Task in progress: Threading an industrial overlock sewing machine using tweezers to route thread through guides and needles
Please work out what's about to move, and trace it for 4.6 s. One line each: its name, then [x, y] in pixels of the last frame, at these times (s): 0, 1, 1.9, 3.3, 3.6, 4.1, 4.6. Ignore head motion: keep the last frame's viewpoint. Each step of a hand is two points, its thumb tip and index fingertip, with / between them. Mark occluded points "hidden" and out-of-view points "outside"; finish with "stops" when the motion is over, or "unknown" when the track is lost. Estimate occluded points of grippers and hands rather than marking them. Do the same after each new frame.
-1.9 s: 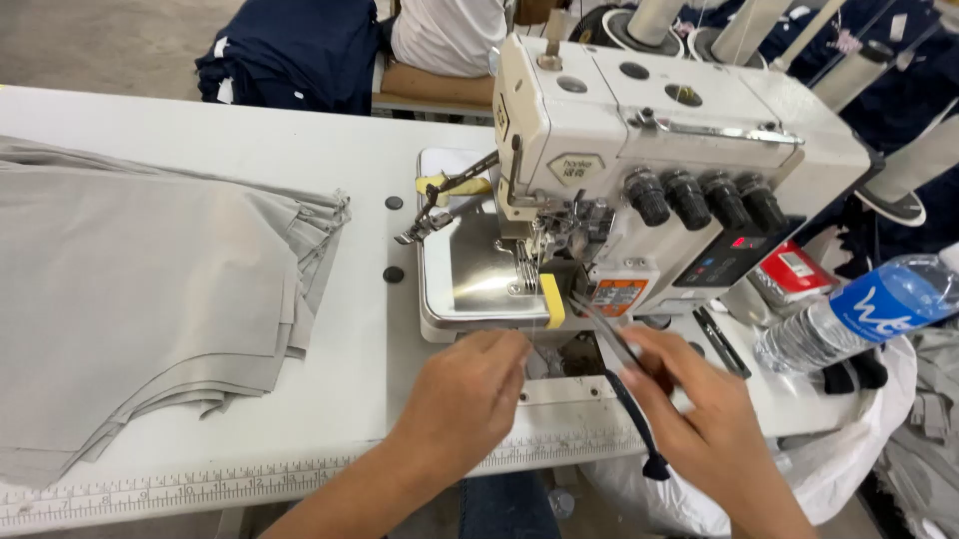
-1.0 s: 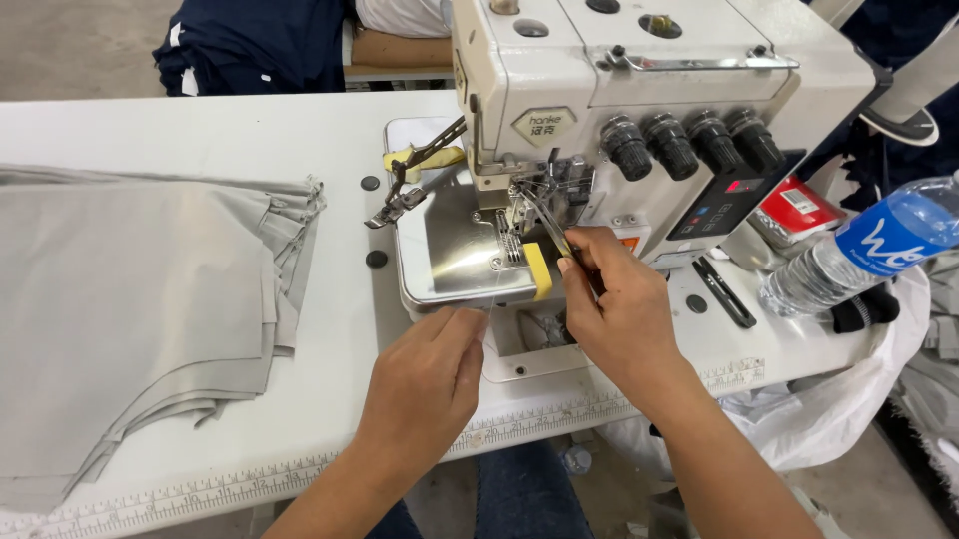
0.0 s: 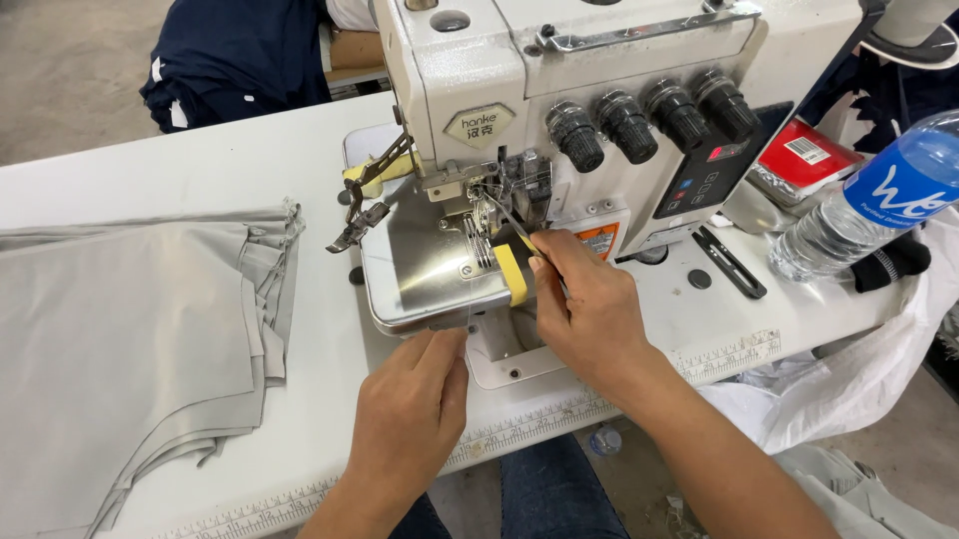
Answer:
long metal tweezers: [524, 237] [520, 235] [571, 380] [687, 381] [683, 302] [698, 300] [698, 300]
black thread snips: [728, 262] [728, 262] [728, 262] [728, 262] [728, 262] [729, 304] [637, 339]
thin white sewing thread: [475, 287] [473, 295] hidden [484, 348] [500, 308] [483, 256] [483, 255]
left hand: [452, 356]/[464, 343] [441, 375]/[451, 381] [567, 518]/[551, 531] [574, 480]/[567, 496] [603, 390]/[616, 403] [556, 300]/[558, 300] [558, 311]/[557, 308]
right hand: [543, 262]/[533, 247] [543, 268]/[528, 245] [546, 412]/[537, 387] [672, 405]/[665, 395] [705, 296]/[713, 290] [720, 324]/[713, 298] [623, 344]/[624, 336]

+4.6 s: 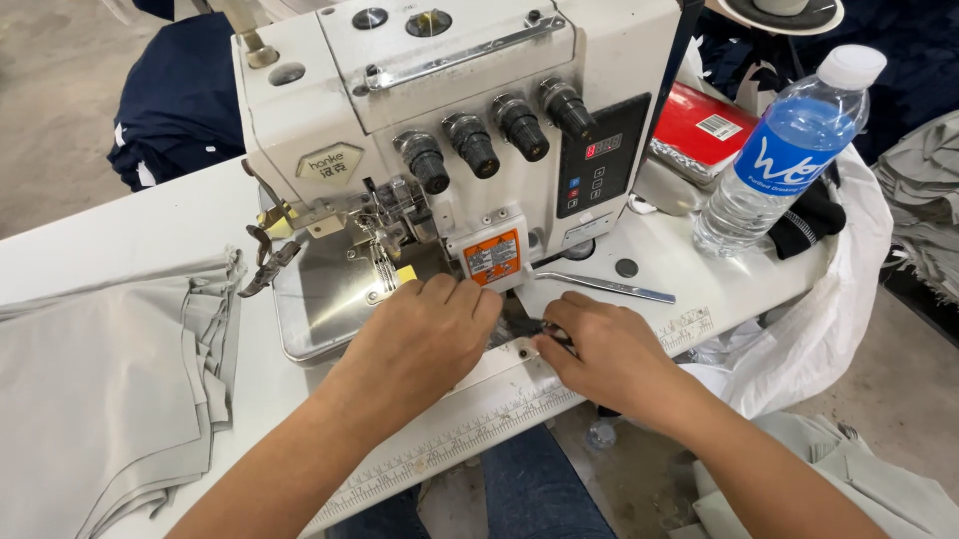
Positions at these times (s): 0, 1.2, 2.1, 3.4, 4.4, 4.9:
long metal tweezers: [604, 284] [604, 284] [428, 391] [428, 449] [445, 320] [369, 255]
black thread snips: [551, 331] [649, 246] [653, 258] stops
thin white sewing thread: [387, 273] [404, 315] [367, 326] [381, 370] [359, 306] [347, 285]
left hand: [467, 315]/[467, 312] [473, 362]/[479, 369] [373, 357]/[383, 372] [418, 430]/[417, 450] [363, 470]/[361, 433] [346, 429]/[328, 404]
right hand: [540, 338]/[546, 330] [680, 284]/[672, 259] [454, 412]/[453, 395] [459, 473]/[462, 476] [416, 304]/[418, 298] [348, 251]/[354, 258]

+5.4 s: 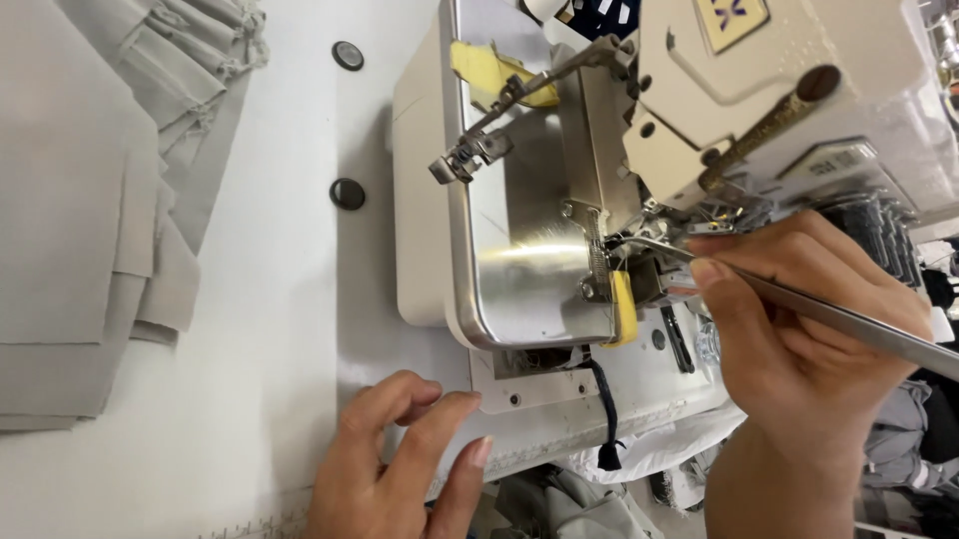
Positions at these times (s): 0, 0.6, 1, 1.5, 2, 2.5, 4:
long metal tweezers: [794, 301] [827, 324] [824, 321] [830, 327] [827, 329] [821, 325] outside
thin white sewing thread: [620, 262] [636, 268] [634, 269] [634, 268] [635, 270] [632, 269] [706, 393]
left hand: [473, 436]/[474, 404] [487, 436]/[483, 400] [490, 438]/[485, 405] [487, 439]/[485, 407] [489, 438]/[485, 406] [489, 439]/[486, 408] [669, 406]/[680, 430]
right hand: [700, 245]/[704, 244] [726, 250]/[716, 274] [724, 248]/[711, 261] [728, 253]/[721, 288] [728, 252]/[719, 284] [725, 251]/[712, 289] outside/[805, 498]

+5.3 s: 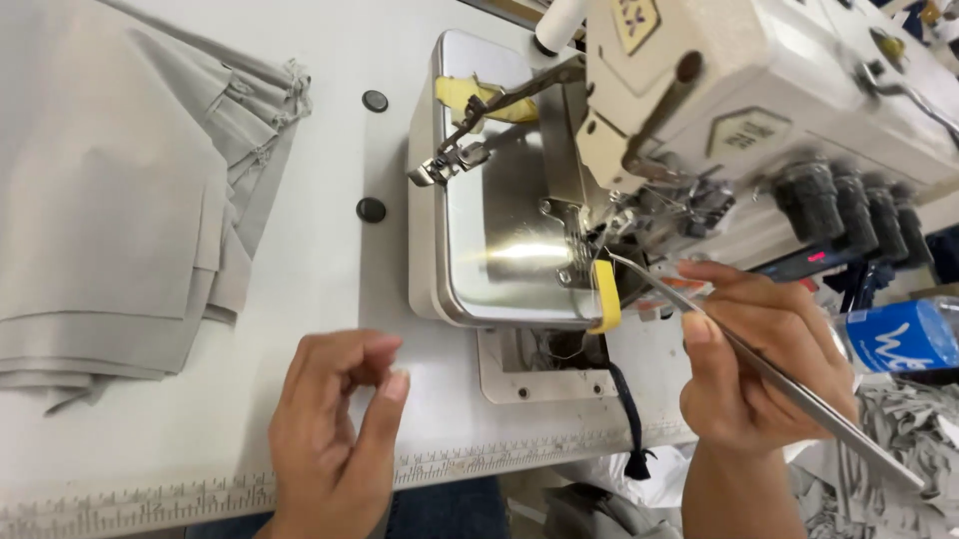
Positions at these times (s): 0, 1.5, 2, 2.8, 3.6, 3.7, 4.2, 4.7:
long metal tweezers: [764, 367] [708, 311] [681, 308] [664, 280] [661, 279] [661, 279] [719, 318] [784, 421]
thin white sewing thread: [599, 269] [576, 237] [577, 232] [581, 225] [575, 225] [573, 225] [585, 248] [623, 298]
left hand: [392, 376]/[393, 347] [407, 364]/[415, 354] [406, 360]/[413, 347] [414, 388]/[423, 369] [416, 395]/[425, 375] [415, 394]/[423, 373] [440, 354]/[451, 343] [631, 319]/[629, 345]
right hand: [701, 314]/[704, 318] [644, 247]/[649, 259] [629, 263]/[635, 261] [637, 252]/[630, 257] [632, 254]/[627, 257] [629, 255]/[625, 259] [696, 295]/[679, 296] [759, 410]/[736, 388]

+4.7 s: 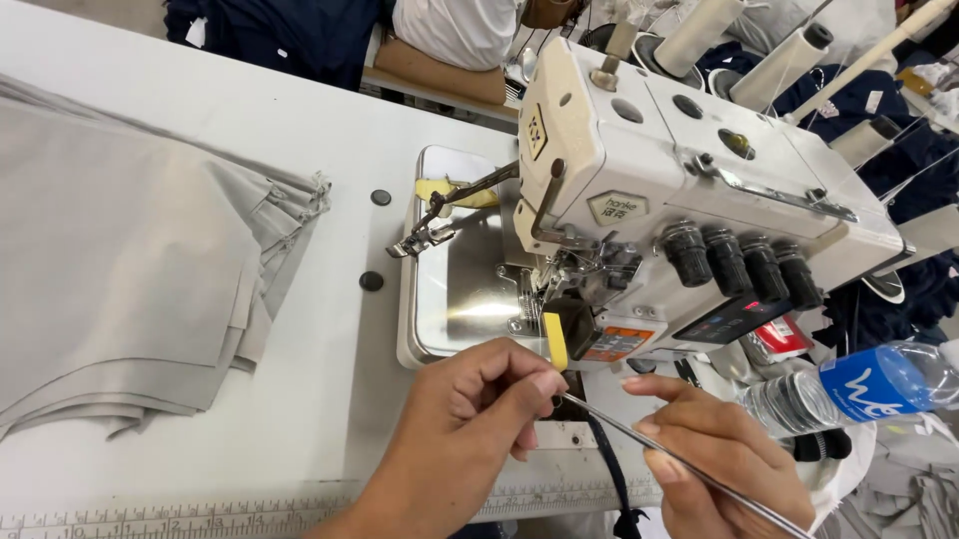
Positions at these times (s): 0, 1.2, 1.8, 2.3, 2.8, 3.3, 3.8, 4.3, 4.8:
long metal tweezers: [686, 466] [582, 370] [569, 358] stops
thin white sewing thread: [547, 359] [513, 309] [519, 299] stops
left hand: [555, 377]/[556, 400] [382, 413]/[393, 395] [392, 401]/[393, 396] [400, 406]/[402, 399] stops
right hand: [662, 455]/[649, 437] [557, 344]/[565, 344] [548, 334]/[555, 326] [550, 340]/[559, 333] [546, 343]/[554, 330] [548, 350]/[557, 339] stops

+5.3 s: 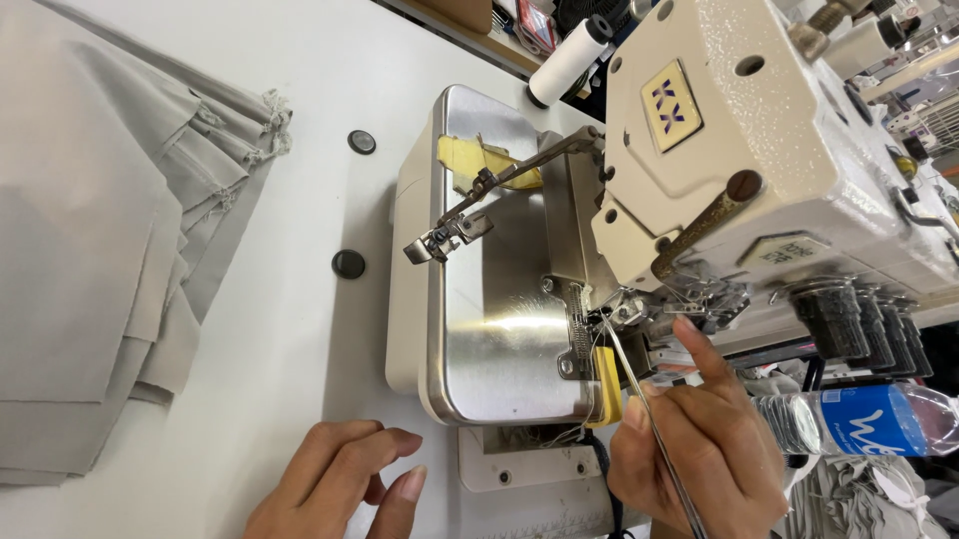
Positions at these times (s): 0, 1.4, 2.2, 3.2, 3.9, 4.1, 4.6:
long metal tweezers: [656, 431] hidden [662, 426] hidden [675, 441] [687, 474] outside
black thread snips: hidden [735, 423] [706, 402] [671, 432] [703, 411] stops
thin white sewing thread: [595, 341] [747, 523] [667, 448] [656, 442] [717, 519] [685, 504] [643, 456]
left hand: [410, 464]/[417, 451] outside [650, 517]/[655, 513] [659, 480]/[661, 500] outside outside [623, 507]/[637, 497]
right hand: [637, 418]/[640, 398] [725, 478]/[721, 456] [720, 439]/[725, 428] [690, 463]/[689, 458] [714, 507]/[708, 496] outside outside

